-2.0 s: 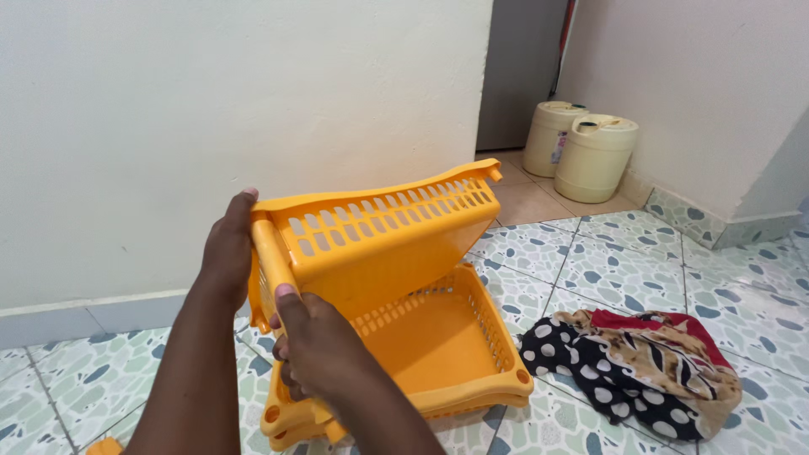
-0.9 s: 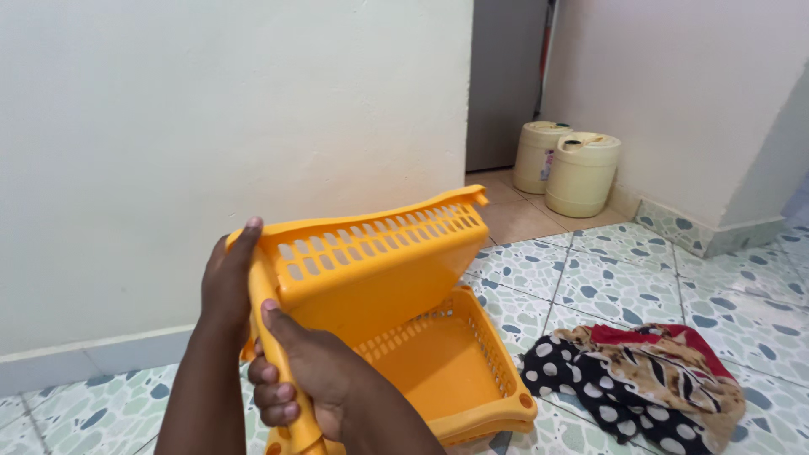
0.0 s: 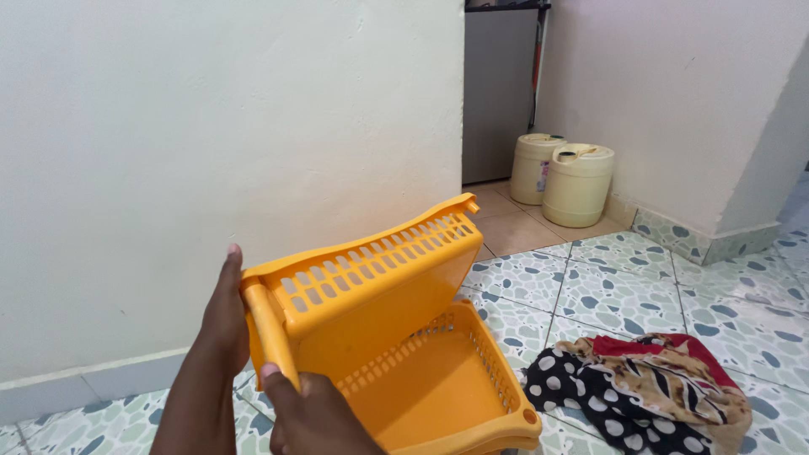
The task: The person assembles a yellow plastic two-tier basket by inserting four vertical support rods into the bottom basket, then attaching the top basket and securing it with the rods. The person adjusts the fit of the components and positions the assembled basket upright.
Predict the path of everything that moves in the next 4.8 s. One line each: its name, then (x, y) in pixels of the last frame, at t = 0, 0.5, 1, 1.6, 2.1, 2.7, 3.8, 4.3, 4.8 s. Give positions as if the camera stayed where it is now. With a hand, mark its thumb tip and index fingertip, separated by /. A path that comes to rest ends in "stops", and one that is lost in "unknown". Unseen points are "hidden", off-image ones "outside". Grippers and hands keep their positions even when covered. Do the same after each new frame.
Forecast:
yellow plastic basket tray: (367, 297) (379, 293) (375, 296) (374, 297) (370, 298) (360, 298) (374, 289) (380, 286) (383, 278)
yellow plastic support rod: (281, 367) (302, 357) (296, 364) (291, 367) (278, 354) (257, 318) (256, 315) (261, 323) (283, 346)
left hand: (231, 252)/(267, 267) (263, 258)/(280, 284) (253, 273)/(281, 276) (249, 265)/(280, 267) (241, 237)/(265, 264) (235, 257)/(275, 256) (259, 290)/(243, 281) (262, 285)/(256, 275) (277, 280)/(265, 274)
right hand: (269, 370)/(273, 403) (294, 349)/(319, 368) (287, 343)/(291, 378) (289, 338)/(278, 388) (243, 351)/(279, 343) (252, 339)/(277, 295) (417, 284)/(419, 280) (303, 330)/(302, 347) (295, 336)/(273, 379)

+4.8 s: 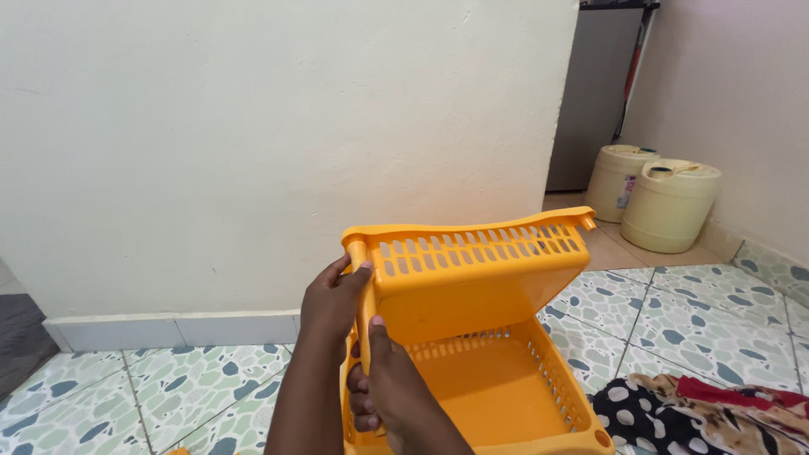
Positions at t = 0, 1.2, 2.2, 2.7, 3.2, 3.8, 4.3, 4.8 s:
yellow plastic basket tray: (468, 278) (442, 259) (414, 258) (492, 296) (456, 292) (432, 316) (428, 301) (441, 298)
yellow plastic support rod: (368, 329) (330, 262) (286, 277) (326, 254) (286, 307) (305, 391) (301, 375) (294, 354)
left hand: (368, 265)/(354, 258) (336, 249)/(340, 268) (307, 255)/(308, 274) (361, 267)/(365, 240) (363, 275)/(315, 273) (435, 321)/(369, 283) (421, 344)/(381, 295) (390, 299)/(342, 314)
right hand: (382, 321)/(357, 359) (330, 295)/(336, 262) (448, 267)/(454, 236) (520, 270)/(520, 241) (481, 285)/(476, 260) (455, 322)/(451, 314) (499, 318)/(531, 250) (522, 309)/(546, 260)

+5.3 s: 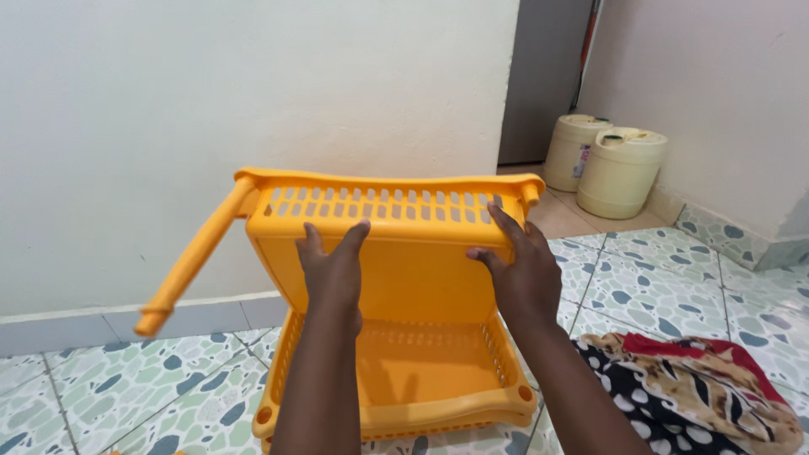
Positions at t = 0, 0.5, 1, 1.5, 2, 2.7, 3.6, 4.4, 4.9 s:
yellow plastic basket tray: (392, 246) (379, 268) (368, 257) (361, 256) (368, 254) (375, 256) (367, 244) (383, 250) (383, 250)
yellow plastic support rod: (196, 257) (200, 215) (198, 263) (185, 171) (218, 150) (201, 178) (230, 134) (236, 143) (236, 143)
left hand: (368, 222)/(306, 223) (396, 235)/(337, 224) (392, 258)/(323, 248) (403, 256)/(350, 236) (392, 279)/(359, 265) (343, 266)/(316, 248) (390, 274)/(351, 236) (228, 287)/(226, 225) (147, 446)/(153, 394)
right hand: (465, 252)/(493, 202) (463, 273)/(482, 235) (446, 296)/(468, 240) (435, 283)/(458, 252) (459, 267)/(487, 234) (415, 264)/(442, 225) (426, 238)/(442, 196) (275, 364)/(261, 311) outside

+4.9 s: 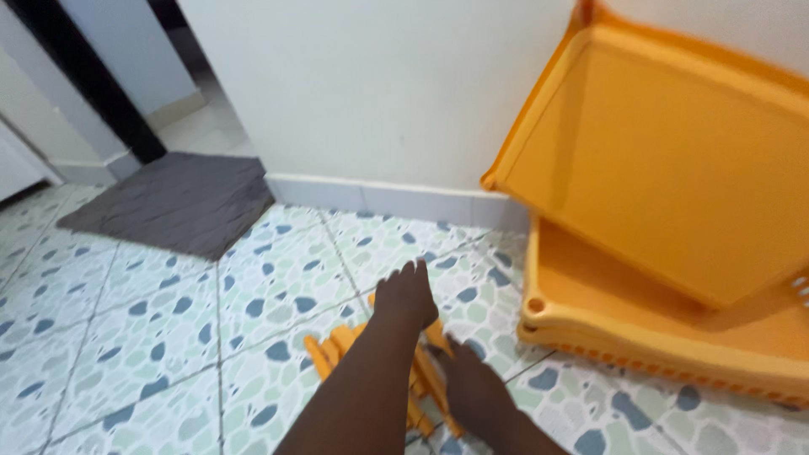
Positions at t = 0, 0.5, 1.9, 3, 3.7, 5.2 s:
yellow plastic basket tray: (670, 158) (670, 158) (636, 173) (612, 179) (608, 177) (599, 177)
yellow plastic support rod: (582, 13) hidden (572, 15) (494, 64) (498, 62) (518, 48)
yellow plastic support rod: (445, 354) (456, 342) outside outside outside outside
left hand: (421, 302)/(421, 264) (401, 326)/(391, 322) outside outside outside outside
right hand: (449, 384)/(430, 342) (466, 359)/(456, 339) outside outside outside outside

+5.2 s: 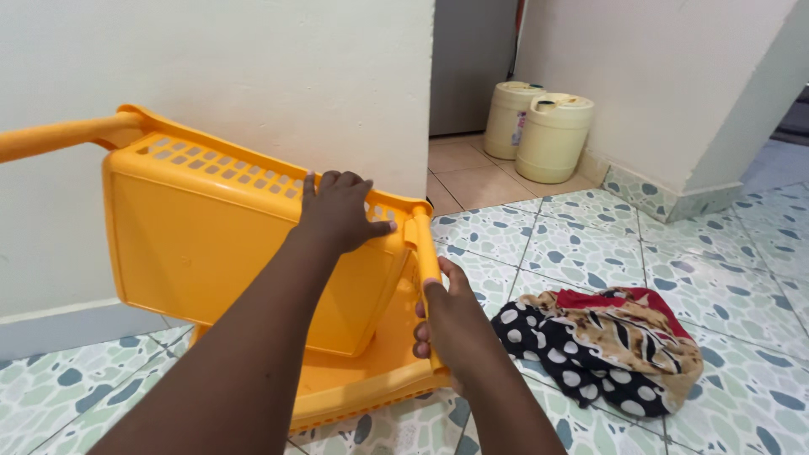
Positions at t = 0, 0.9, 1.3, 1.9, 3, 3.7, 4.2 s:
yellow plastic basket tray: (259, 240) (239, 250) (239, 248) (238, 248) (233, 249) (235, 241) (238, 242)
yellow plastic support rod: (38, 140) hidden hidden hidden hidden (85, 136) (78, 136)
right hand: (426, 283)/(431, 264) (445, 287)/(444, 272) (444, 288)/(442, 272) (439, 284)/(441, 265) (441, 279)/(451, 261) (437, 279)/(446, 258) (435, 278)/(443, 259)

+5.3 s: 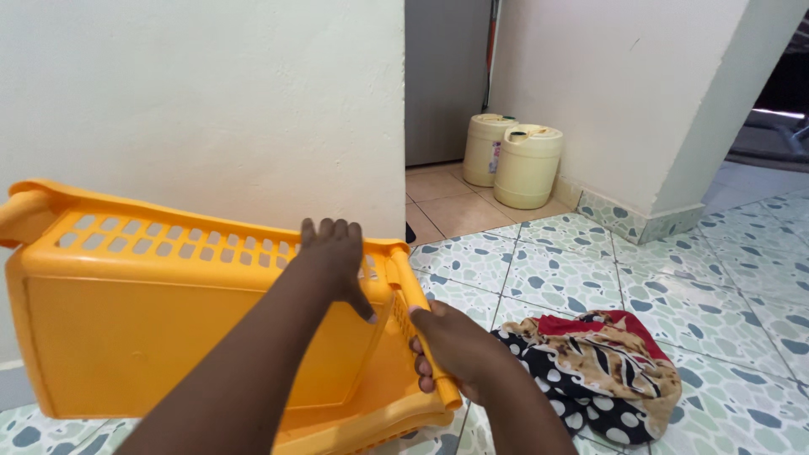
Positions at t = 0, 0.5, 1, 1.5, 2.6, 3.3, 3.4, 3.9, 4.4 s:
yellow plastic basket tray: (202, 303) (205, 293) (169, 302) (176, 299) (176, 298) (163, 314) (163, 308) (158, 304) (155, 291)
yellow plastic support rod: (18, 215) (34, 207) hidden hidden (13, 209) outside outside outside outside
yellow plastic support rod: (422, 326) (407, 340) (369, 373) (355, 361) (378, 372) (396, 375) (394, 377) (378, 374) (373, 368)
left hand: (368, 323)/(350, 234) (369, 334)/(382, 246) (327, 361)/(353, 275) (321, 350)/(347, 260) (355, 349)/(353, 259) (356, 352)/(372, 266) (355, 354)/(371, 269) (348, 353)/(365, 263) (330, 347)/(351, 265)
right hand: (414, 311)/(408, 315) (396, 323)/(402, 324) (362, 360)/(363, 371) (352, 326)/(339, 345) (373, 307)/(357, 330) (385, 317)/(380, 343) (384, 315)/(380, 341) (371, 314)/(360, 337) (366, 316)/(380, 317)

